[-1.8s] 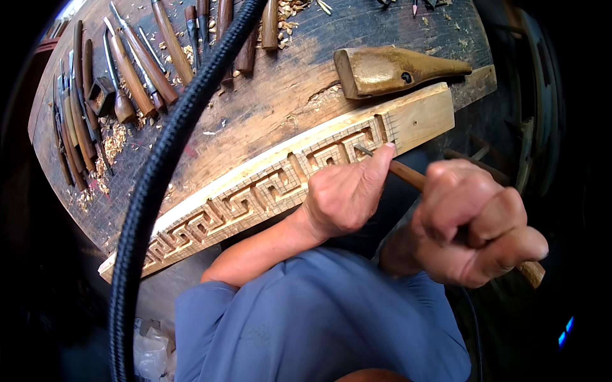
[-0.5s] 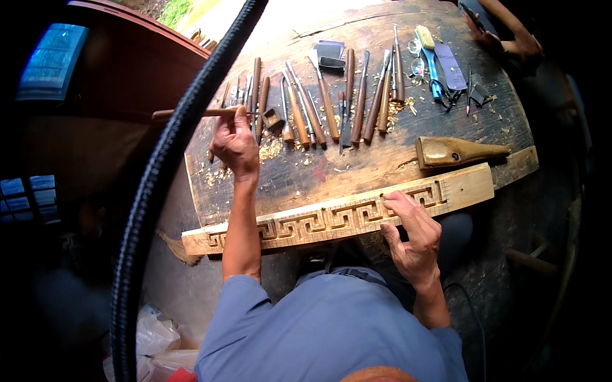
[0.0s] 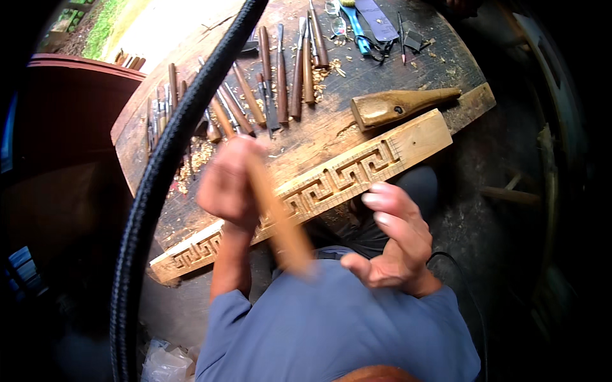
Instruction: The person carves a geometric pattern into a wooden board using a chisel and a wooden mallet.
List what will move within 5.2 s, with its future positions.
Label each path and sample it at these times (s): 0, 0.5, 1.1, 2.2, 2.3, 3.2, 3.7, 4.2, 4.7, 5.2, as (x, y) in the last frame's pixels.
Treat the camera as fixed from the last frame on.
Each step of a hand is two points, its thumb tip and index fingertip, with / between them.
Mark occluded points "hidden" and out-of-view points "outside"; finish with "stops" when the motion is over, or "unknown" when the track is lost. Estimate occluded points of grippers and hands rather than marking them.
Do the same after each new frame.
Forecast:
narrow chisel with wooden handle: (268, 201) (406, 220) (403, 214) (402, 208) (402, 207) (402, 210) (398, 220) (413, 210) (413, 208) (417, 199)
left hand: (255, 147)/(248, 136) (392, 203)/(395, 184) (384, 198)/(387, 180) (383, 192)/(385, 178) (383, 192)/(385, 177) (386, 197)/(388, 178) (386, 205)/(389, 186) (392, 192)/(392, 179) (392, 191)/(393, 178) (397, 189)/(395, 174)
right hand: (333, 257)/(373, 214) (428, 312)/(413, 271) (443, 296)/(416, 265) (444, 290)/(418, 260) (443, 289)/(417, 260) (418, 260)/(412, 253) (411, 297)/(408, 269) (475, 281)/(434, 257) (476, 276)/(436, 252) (494, 240)/(447, 240)

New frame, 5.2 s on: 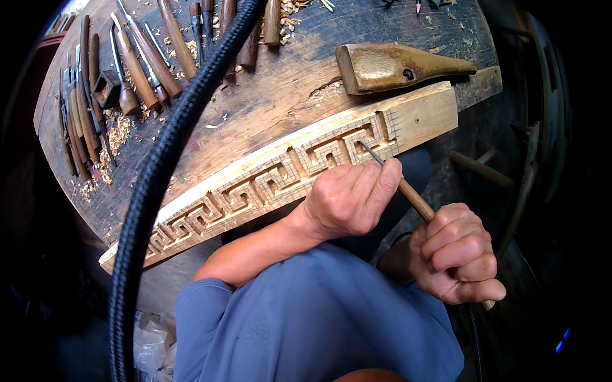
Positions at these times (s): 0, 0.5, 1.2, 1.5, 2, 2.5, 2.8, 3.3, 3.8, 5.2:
narrow chisel with wooden handle: (423, 207) (412, 219) (418, 213) (417, 215) (417, 213) (423, 189) (420, 182) (413, 222) (412, 213) (412, 214)
left hand: (389, 175)/(392, 159) (388, 181)/(391, 166) (389, 178)/(393, 163) (390, 179)/(393, 165) (384, 177)/(391, 161) (372, 165)/(390, 147) (373, 162)/(388, 141) (375, 177)/(395, 169) (369, 174)/(390, 163) (386, 179)/(395, 164)
right hand: (503, 299)/(451, 274) (471, 319)/(432, 283) (485, 309)/(441, 276) (480, 316)/(437, 281) (482, 322)/(441, 280) (530, 271)/(463, 253) (498, 242)/(441, 232) (465, 345)/(427, 294) (470, 339)/(431, 281) (473, 332)/(428, 280)

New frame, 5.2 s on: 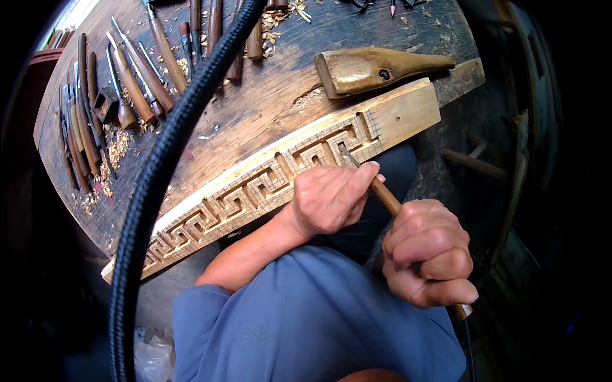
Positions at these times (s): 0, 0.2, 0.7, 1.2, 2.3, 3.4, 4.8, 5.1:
narrow chisel with wooden handle: (393, 206) (389, 202) (377, 183) (393, 230) (395, 234) (409, 197) (410, 192) (404, 184)
left hand: (369, 177)/(375, 161) (369, 173)/(372, 156) (357, 164)/(362, 139) (374, 196)/(381, 182) (364, 203)/(377, 185) (368, 182)/(384, 162) (371, 189)/(384, 164) (369, 183)/(381, 157)
right hand: (466, 315)/(415, 267) (471, 303)/(413, 263) (442, 241)/(396, 228) (421, 334)/(398, 292) (418, 321)/(411, 295) (500, 278)/(453, 246) (497, 263)/(450, 246) (501, 242)/(446, 229)

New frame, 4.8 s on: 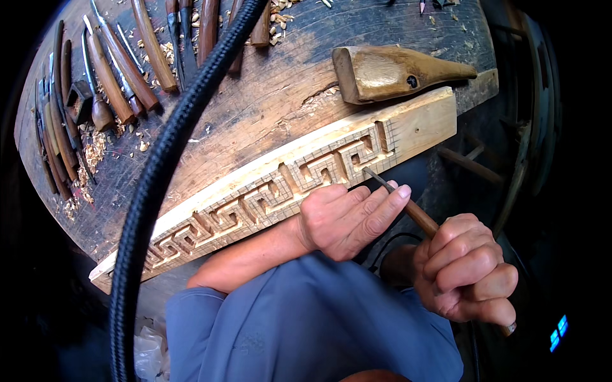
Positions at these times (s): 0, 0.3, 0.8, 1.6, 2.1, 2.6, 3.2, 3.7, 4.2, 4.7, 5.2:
narrow chisel with wooden handle: (429, 227) (426, 220) (406, 240) (441, 224) (410, 214) (404, 220) (431, 239) (431, 229) (434, 217) (416, 218) (419, 242)
left hand: (381, 207)/(401, 187) (380, 201)/(399, 181) (384, 205)/(395, 192) (388, 200)/(420, 174) (383, 193)/(400, 178) (386, 193)/(401, 174) (390, 193)/(409, 185) (390, 191)/(409, 175) (386, 196)/(405, 170) (381, 193)/(395, 173) (385, 195)/(402, 183)
right hand: (503, 321)/(463, 292) (513, 308)/(464, 279) (419, 362)/(421, 306) (497, 337)/(467, 295) (465, 347)/(431, 283) (433, 350)/(418, 292) outside/(456, 310) (486, 373)/(460, 301) (511, 354)/(470, 291) (472, 357)/(446, 290) (427, 374)/(420, 318)

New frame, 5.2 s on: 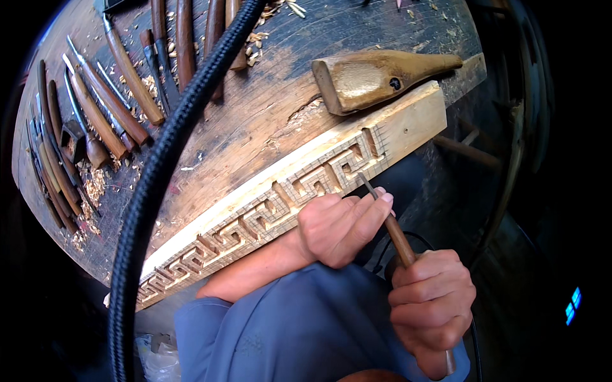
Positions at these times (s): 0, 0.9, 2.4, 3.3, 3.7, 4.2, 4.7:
narrow chisel with wooden handle: (404, 253) (397, 231) (406, 238) (394, 260) (390, 253) (389, 251) (387, 232)
left hand: (371, 207)/(385, 195) (360, 205)/(376, 185) (364, 202)/(386, 188) (374, 207)/(388, 200) (363, 203)/(382, 198) (367, 203)/(383, 197) (383, 198)/(379, 191)
right hand: (419, 375)/(411, 323) (448, 371)/(417, 302) (457, 351)/(426, 298) (396, 376)/(390, 320) (394, 366)/(390, 307) (377, 366)/(390, 308) (391, 350)/(389, 294)

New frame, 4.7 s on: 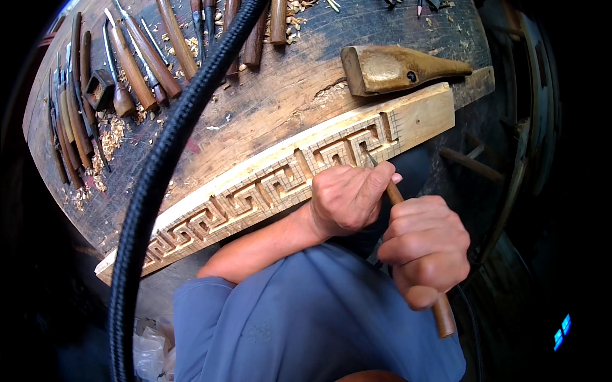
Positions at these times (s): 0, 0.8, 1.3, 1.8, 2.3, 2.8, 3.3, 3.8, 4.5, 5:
narrow chisel with wooden handle: (399, 203) (388, 226) (398, 212) (417, 213) (432, 227) (436, 219) (448, 215) (454, 200) (448, 210) (447, 188)
left hand: (391, 181)/(388, 171) (390, 185)/(385, 184) (390, 181)/(389, 172) (376, 179)/(396, 161) (389, 187)/(410, 176) (397, 175)/(412, 164) (402, 175)/(419, 161) (399, 172)/(419, 151) (393, 178)/(417, 161) (401, 167)/(417, 142)
right hand: (417, 317)/(405, 268) (374, 346)/(377, 283) (410, 332)/(411, 274) (458, 326)/(435, 270) (474, 336)/(449, 287) (474, 345)/(452, 282) (500, 335)/(468, 280) (528, 315)/(487, 262) (509, 324)/(473, 273) (539, 265)/(487, 244)

